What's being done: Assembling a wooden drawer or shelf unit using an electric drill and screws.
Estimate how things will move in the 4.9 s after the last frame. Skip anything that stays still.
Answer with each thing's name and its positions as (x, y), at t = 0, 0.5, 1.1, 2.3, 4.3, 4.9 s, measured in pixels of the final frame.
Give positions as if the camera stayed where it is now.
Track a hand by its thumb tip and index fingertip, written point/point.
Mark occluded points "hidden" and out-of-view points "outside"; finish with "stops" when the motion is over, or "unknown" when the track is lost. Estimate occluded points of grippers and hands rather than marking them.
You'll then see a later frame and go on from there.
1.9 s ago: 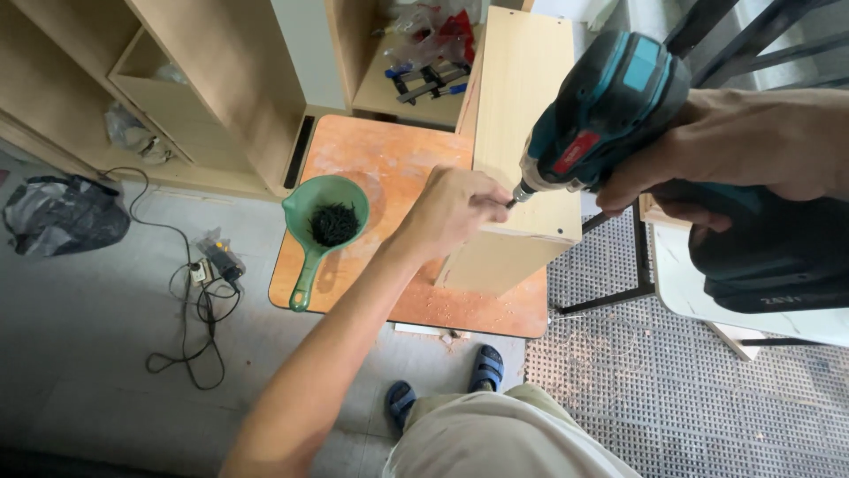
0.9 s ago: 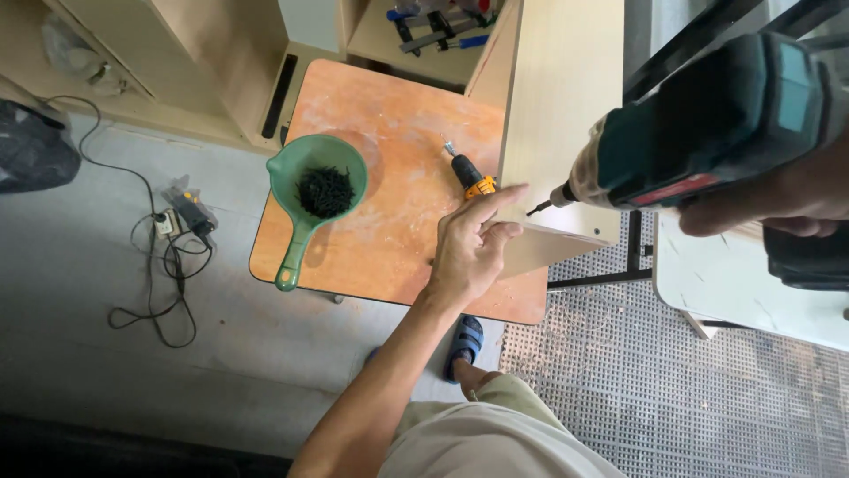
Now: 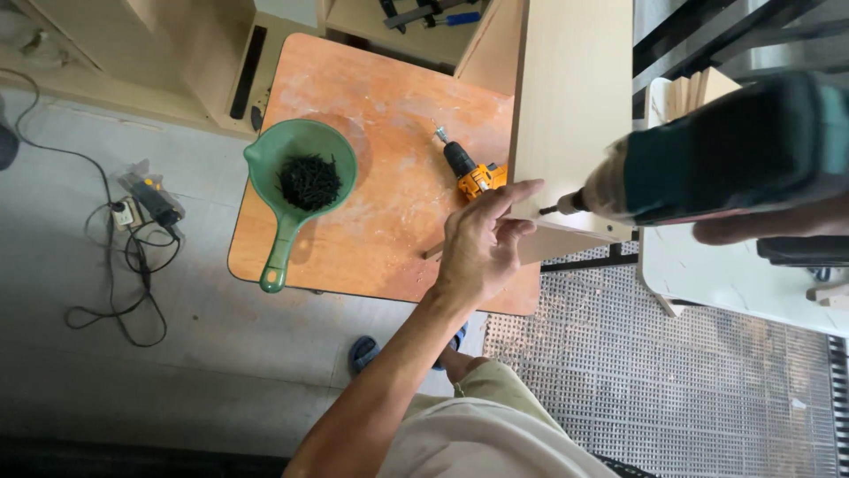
teal cordless driver: (736, 162) (686, 171) (676, 268) (695, 276) (702, 257) (702, 257)
U-shaped wooden drawer frame: (568, 133) (560, 102) (578, 100) (631, 81) (525, 218) (550, 266)
left hand: (519, 221)/(536, 181) (518, 214)/(524, 176) (599, 257)/(617, 229) (594, 243)/(615, 221) (553, 209)/(560, 221) (560, 216)/(567, 226)
right hand: (689, 240)/(677, 195) (777, 251)/(756, 217) (686, 285)/(690, 252) (720, 290)/(728, 252) (808, 397)/(813, 362) outside

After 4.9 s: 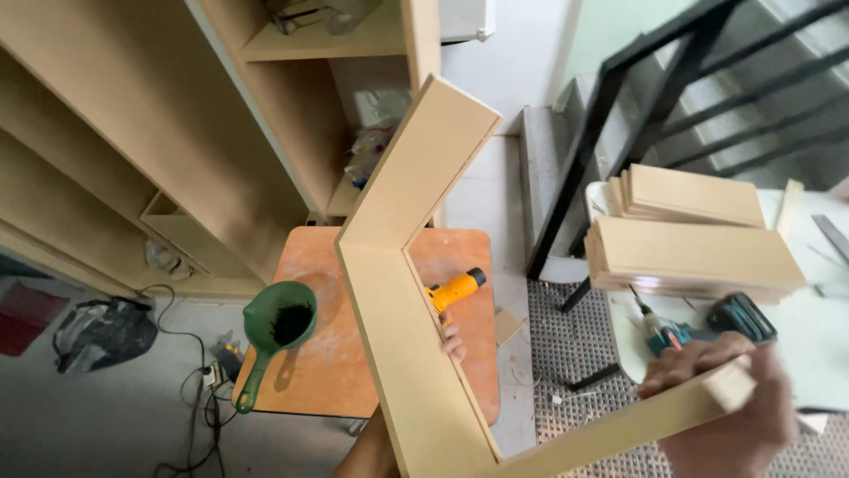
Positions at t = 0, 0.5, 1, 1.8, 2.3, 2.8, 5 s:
orange cordless drill: (447, 293) (447, 293) (447, 307) (518, 319) (423, 302) (436, 297) hidden
U-shaped wooden drawer frame: (418, 358) (295, 251) (324, 226) (380, 213) (414, 280) (423, 333) (423, 333)
left hand: (430, 316)/(441, 324) (375, 324)/(378, 320) (370, 321)/(374, 318) (418, 301)/(414, 297) (416, 368)/(409, 337) (408, 322)/(419, 312) (392, 159)/(448, 172)
right hand: (777, 355)/(713, 371) (460, 292)/(437, 310) (462, 298)/(440, 281) (530, 318)/(521, 286) (433, 304)/(432, 284) (550, 275)/(553, 250) (552, 302)/(521, 274)

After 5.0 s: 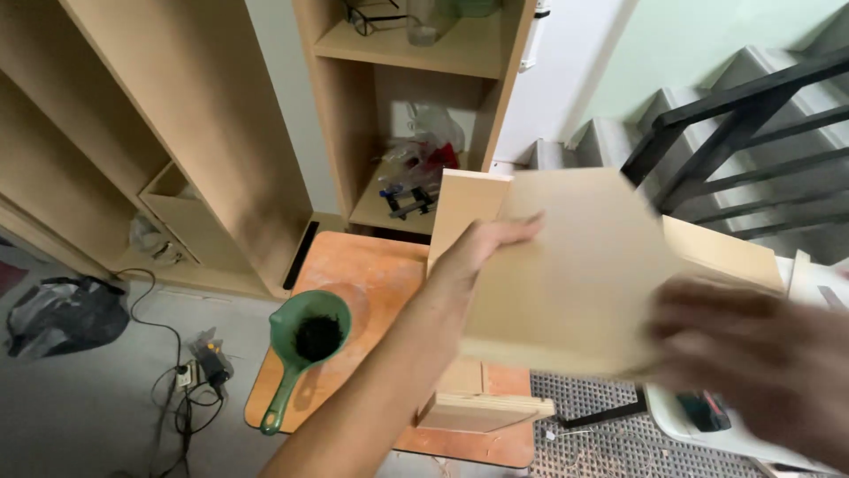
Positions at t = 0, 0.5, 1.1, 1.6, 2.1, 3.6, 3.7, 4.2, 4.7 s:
rectangular wooden panel: (564, 272) (494, 280) (494, 278) (497, 278) (498, 277) (496, 259) (497, 256) (492, 259) (488, 261)
left hand: (528, 208)/(557, 226) (475, 278)/(456, 234) (475, 281)/(462, 242) (479, 283)/(461, 243) (479, 281)/(463, 240) (462, 376)/(439, 362) (458, 375)/(443, 370) (458, 373)/(448, 369) (456, 372)/(450, 346)
right hand: (670, 391)/(633, 353) (542, 414)/(559, 356) (534, 428)/(554, 363) (528, 415)/(543, 382) (529, 409)/(552, 366) (535, 380)/(550, 367) (539, 380)/(551, 365) (547, 378)/(556, 361) (550, 380)/(556, 367)

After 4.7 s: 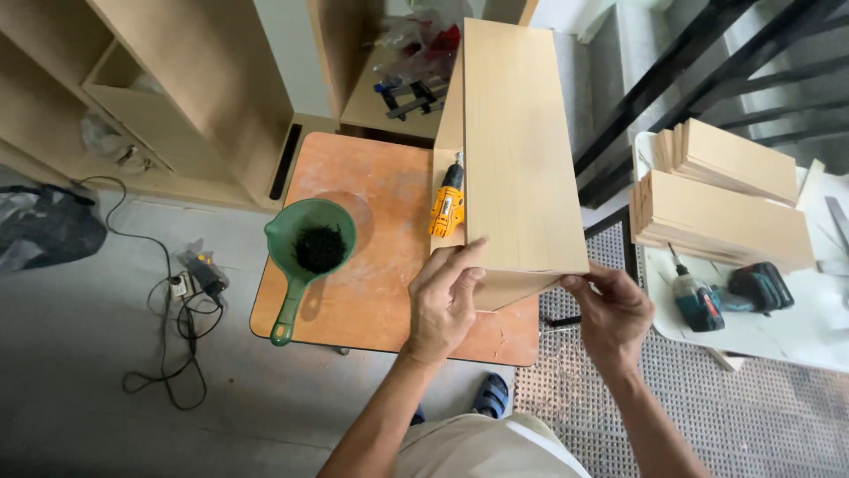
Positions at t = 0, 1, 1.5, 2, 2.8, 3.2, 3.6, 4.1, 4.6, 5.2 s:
rectangular wooden panel: (520, 146) (524, 144) (526, 145) (520, 142) (504, 143) (498, 146) (493, 147) (493, 153) (498, 151) (498, 146)
left hand: (475, 265)/(471, 237) (480, 264)/(472, 237) (484, 263)/(461, 235) (476, 264)/(466, 262) (469, 266)/(462, 262) (467, 270)/(461, 255) (465, 272)/(459, 261) stops
right hand: (569, 279)/(576, 266) (565, 271)/(573, 240) (566, 273)/(576, 245) (579, 274)/(584, 254) (511, 268)/(518, 249) stops

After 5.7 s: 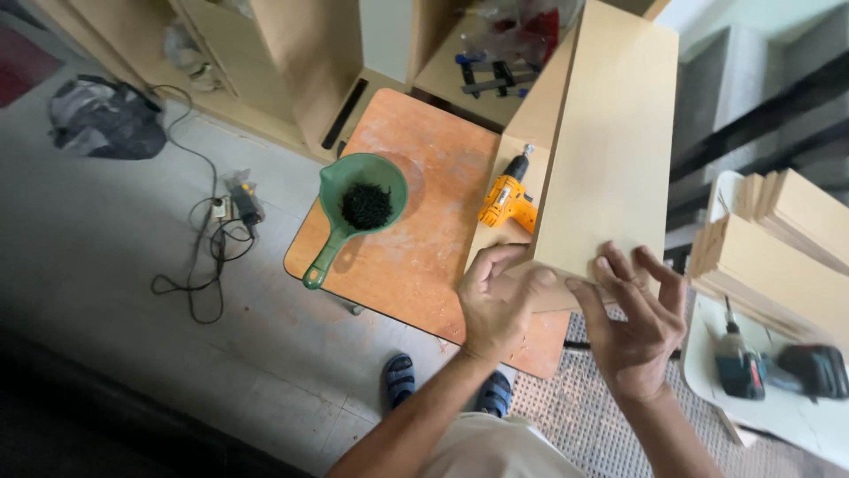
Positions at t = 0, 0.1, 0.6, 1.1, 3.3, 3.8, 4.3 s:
rectangular wooden panel: (613, 139) (616, 142) (634, 140) (635, 147) (601, 181) (603, 176) (600, 172)
left hand: (551, 273)/(529, 253) (577, 275)/(537, 245) (582, 266)/(532, 254) (577, 265)/(535, 258) stops
right hand: (575, 284)/(597, 263) (581, 284)/(599, 264) (596, 287)/(610, 261) (805, 388)/(790, 344) unknown

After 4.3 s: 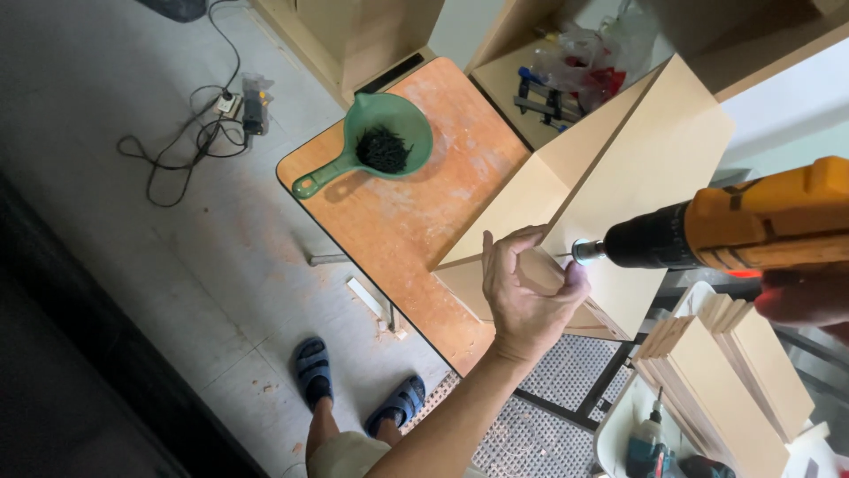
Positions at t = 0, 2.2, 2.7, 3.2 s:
rectangular wooden panel: (641, 186) (632, 181) (626, 173) (659, 174)
left hand: (574, 266)/(541, 238) (574, 265)/(556, 225) (569, 262)/(555, 220) (565, 260)/(570, 222)

